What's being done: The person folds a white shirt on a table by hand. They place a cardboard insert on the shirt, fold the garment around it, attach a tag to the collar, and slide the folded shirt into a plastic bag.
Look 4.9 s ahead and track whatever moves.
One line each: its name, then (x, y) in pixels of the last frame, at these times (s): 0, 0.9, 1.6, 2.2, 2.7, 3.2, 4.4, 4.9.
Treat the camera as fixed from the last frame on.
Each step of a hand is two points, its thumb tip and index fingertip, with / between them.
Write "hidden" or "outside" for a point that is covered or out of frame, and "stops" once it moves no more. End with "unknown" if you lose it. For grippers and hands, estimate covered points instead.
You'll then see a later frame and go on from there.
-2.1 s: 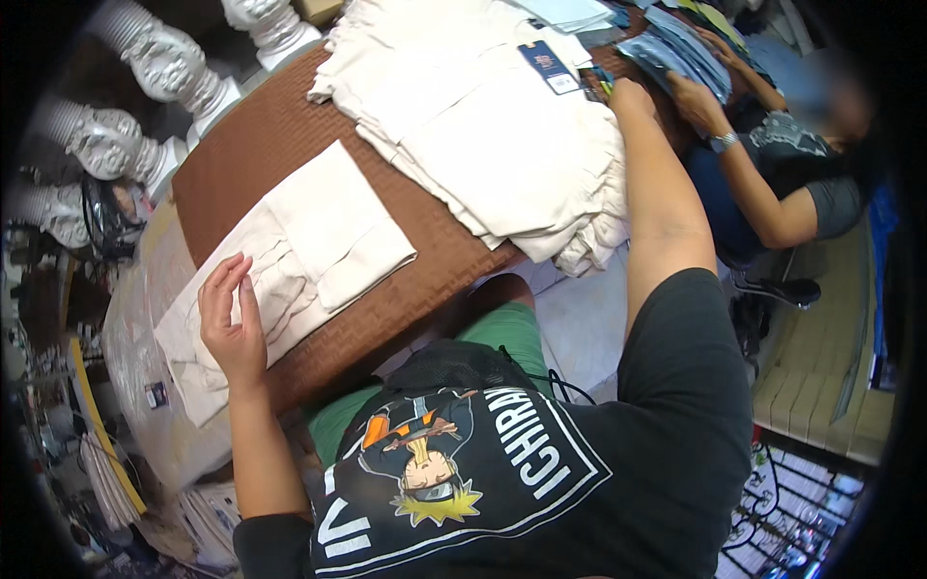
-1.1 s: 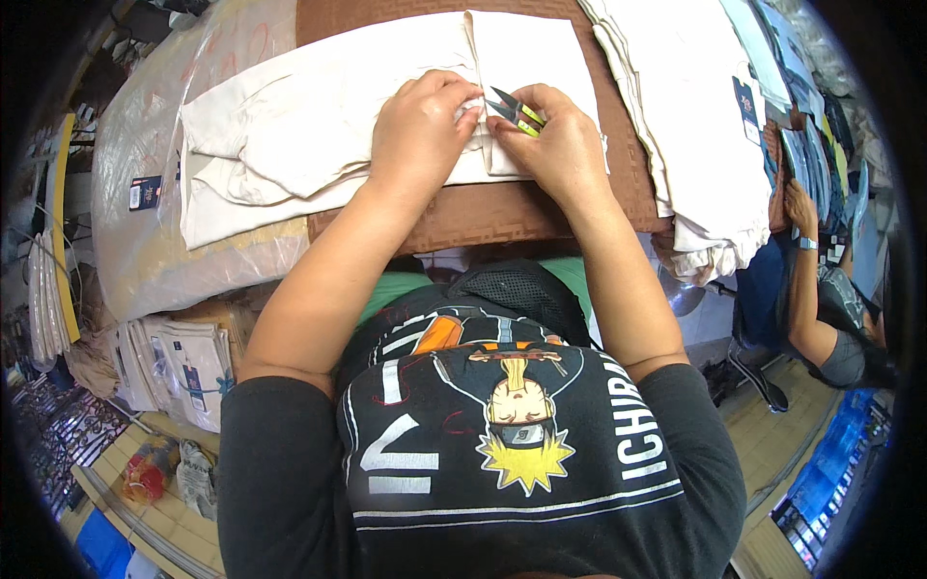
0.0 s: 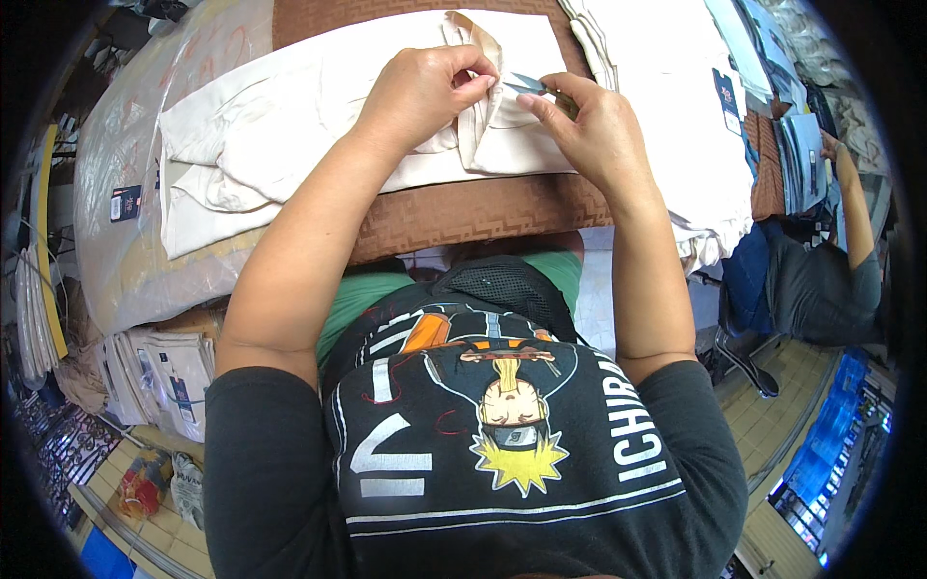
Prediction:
yellow thread snips: (542, 90) (746, 111) (722, 134) hidden hidden hidden hidden hidden
left hand: (494, 83)/(486, 74) outside (568, 398)/(571, 387) (582, 370)/(586, 359) (689, 546)/(716, 531) (525, 236)/(530, 223) (430, 41)/(420, 34) (361, 35)/(360, 28)
right hand: (524, 99)/(544, 95) (742, 119)/(747, 118) (730, 150)/(730, 143) (732, 141)/(738, 147) (752, 98)/(753, 95) (607, 115)/(606, 100) (489, 200)/(490, 184) (464, 284)/(474, 269)

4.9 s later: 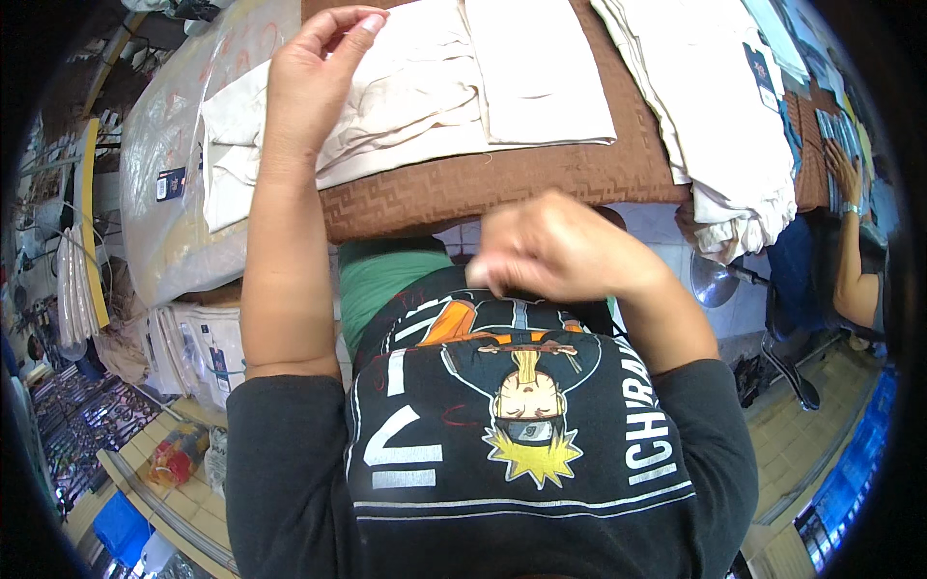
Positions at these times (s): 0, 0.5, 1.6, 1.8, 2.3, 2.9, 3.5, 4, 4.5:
white shirt: (408, 90) (408, 90) (408, 90) (410, 93) (410, 80) (410, 83) (379, 96) (373, 107) (290, 92)
left hand: (373, 21)/(375, 15) outside outside (472, 2)/(450, 2) outside (533, 88)/(532, 44) (562, 120)/(550, 68) (550, 125)/(560, 69) (207, 146)/(236, 92)
right hand: (484, 256)/(497, 242) (507, 172)/(522, 153) (514, 149)/(519, 131) (510, 151)/(515, 137) (517, 141)/(524, 137) (601, 122)/(618, 128) (616, 105)/(603, 50) (592, 39)/(572, 23) outside

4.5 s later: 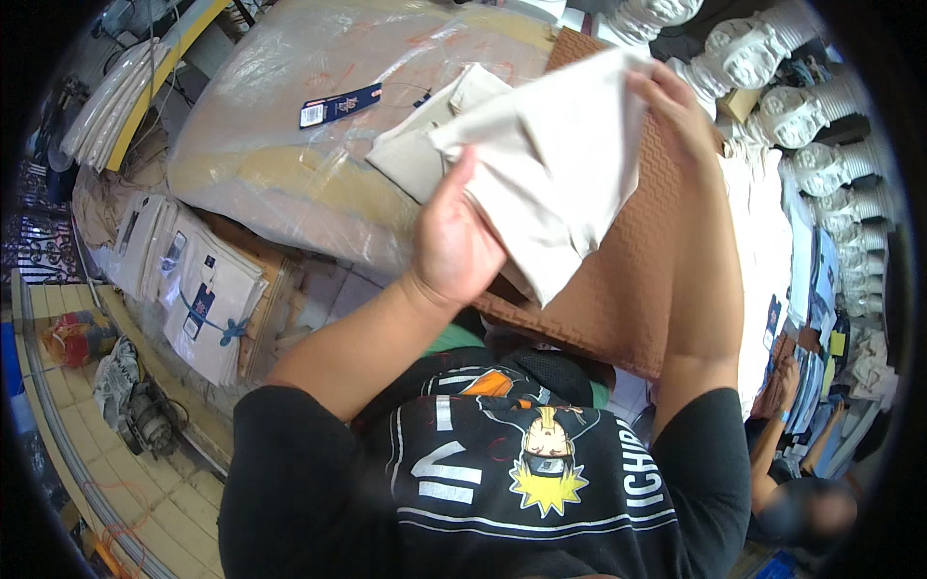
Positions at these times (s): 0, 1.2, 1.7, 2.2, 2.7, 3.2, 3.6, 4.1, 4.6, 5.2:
white shirt: (536, 166) (494, 181) (496, 176) (496, 176) (502, 173) (504, 177) (493, 170) stops
left hand: (471, 149)/(521, 131) (516, 140)/(518, 104) (515, 150)/(510, 108) (507, 147)/(505, 107) (504, 144)/(502, 105) (507, 145)/(503, 106) (470, 122)/(477, 93) (382, 146)/(375, 147) (390, 136)/(385, 130) (396, 162)/(435, 120)
right hand: (632, 84)/(622, 75) (496, 80)/(501, 76) (578, 136)/(580, 103) (593, 231)/(602, 217) (583, 238)/(588, 234) (565, 276)/(565, 268) (498, 265)/(520, 209) (396, 188)/(418, 130) (399, 165)/(417, 129) (424, 180)/(418, 161)

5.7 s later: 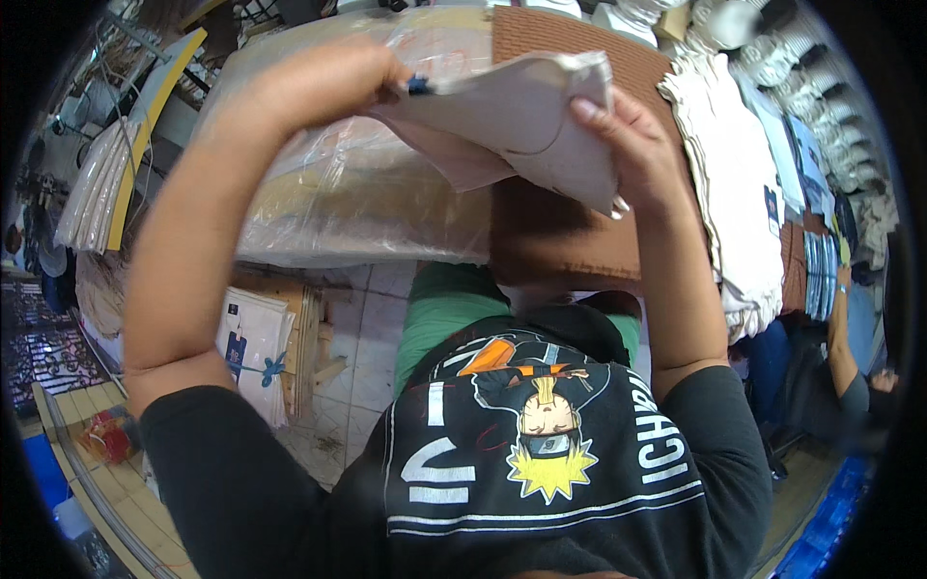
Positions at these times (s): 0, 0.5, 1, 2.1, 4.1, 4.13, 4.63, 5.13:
white shirt: (514, 127) (584, 201) (573, 217) stops
navy hang tag: (380, 105) (457, 86) (494, 96) (568, 207) (600, 233) (600, 233) (610, 231) (611, 224)
left hand: (379, 105)/(395, 95) (512, 111)/(509, 102) (499, 99)/(502, 94) (584, 161)/(568, 137) (587, 82)/(570, 75) (565, 79)/(549, 76) (539, 103)/(526, 111) (540, 101)/(522, 104)
right hand: (584, 109)/(554, 89) (653, 151)/(630, 138) (637, 163)/(621, 157) (636, 157)/(622, 149) (655, 172)/(656, 166) (655, 163)/(654, 161) (645, 143)/(643, 154) (646, 146)/(646, 156)

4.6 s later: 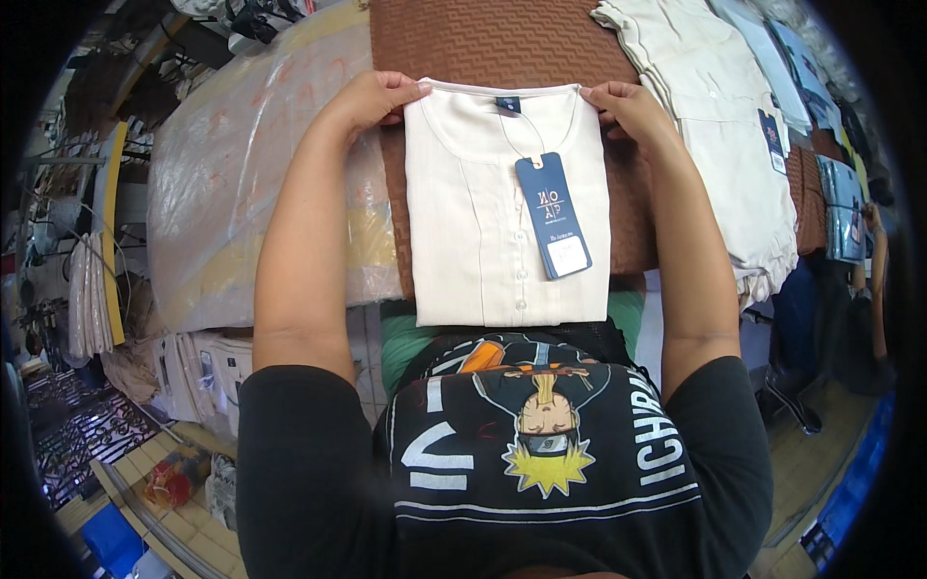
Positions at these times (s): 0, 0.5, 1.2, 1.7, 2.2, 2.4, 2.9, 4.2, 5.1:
white shirt: (508, 204) (507, 206) (507, 207) (501, 206) (479, 204) (480, 199) (490, 200) (505, 211) (515, 199)
yellow thread snips: hidden hidden hidden hidden (794, 197) (784, 197) (804, 192) (519, 82) (786, 177)
left hand: (430, 86)/(423, 98) (435, 82)/(421, 90) (479, 105)/(484, 95) (473, 81)/(468, 80) (438, 86)/(433, 80) (433, 87)/(429, 76) (443, 83)/(439, 79) (465, 75)/(458, 73) (533, 250)/(568, 203)
right hand: (580, 90)/(584, 102) (584, 93)/(590, 103) (628, 116)/(630, 113) (661, 121)/(661, 117) (803, 196)/(802, 194) (791, 197)/(793, 199) (807, 191)/(806, 190) (521, 88)/(525, 72) (799, 165)/(800, 164)

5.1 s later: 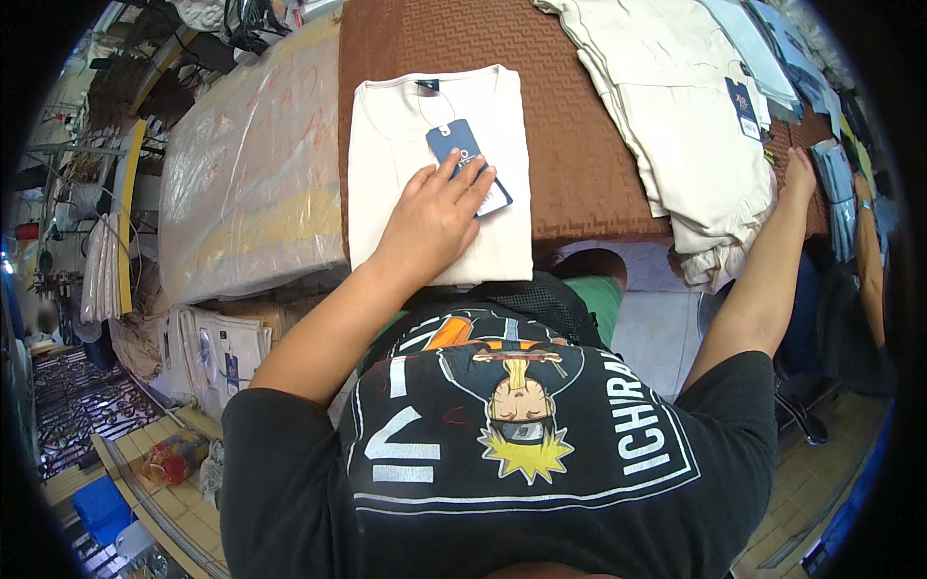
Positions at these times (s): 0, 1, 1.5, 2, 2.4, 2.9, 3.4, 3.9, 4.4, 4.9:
white shirt: (440, 174) (442, 180) (438, 179) (455, 147) (397, 160) stops
navy hang tag: (468, 168) (444, 169) (442, 168) (439, 138) (417, 141) (417, 141) (417, 141) (417, 141) (417, 141) hidden
clear plastic bag: hidden hidden hidden hidden hidden (212, 368) (212, 368) (219, 379) (139, 378) (234, 195)
left hand: (463, 221)/(489, 172) (374, 152)/(368, 149) (381, 131)/(374, 133) (456, 76)/(456, 68) (415, 51)/(416, 37) (215, 350)/(207, 356) (217, 316)/(209, 324) (224, 316)/(225, 324) (166, 314)/(155, 317) (318, 274)/(239, 179)
right hand: (781, 137)/(784, 138) (547, 223)/(547, 239) (521, 248)/(519, 253) (389, 243)/(376, 254) (383, 261)/(374, 267) (366, 288)/(364, 278) (350, 294)/(349, 286) (336, 294)/(336, 285) (334, 288)/(330, 263) (429, 86)/(426, 45)

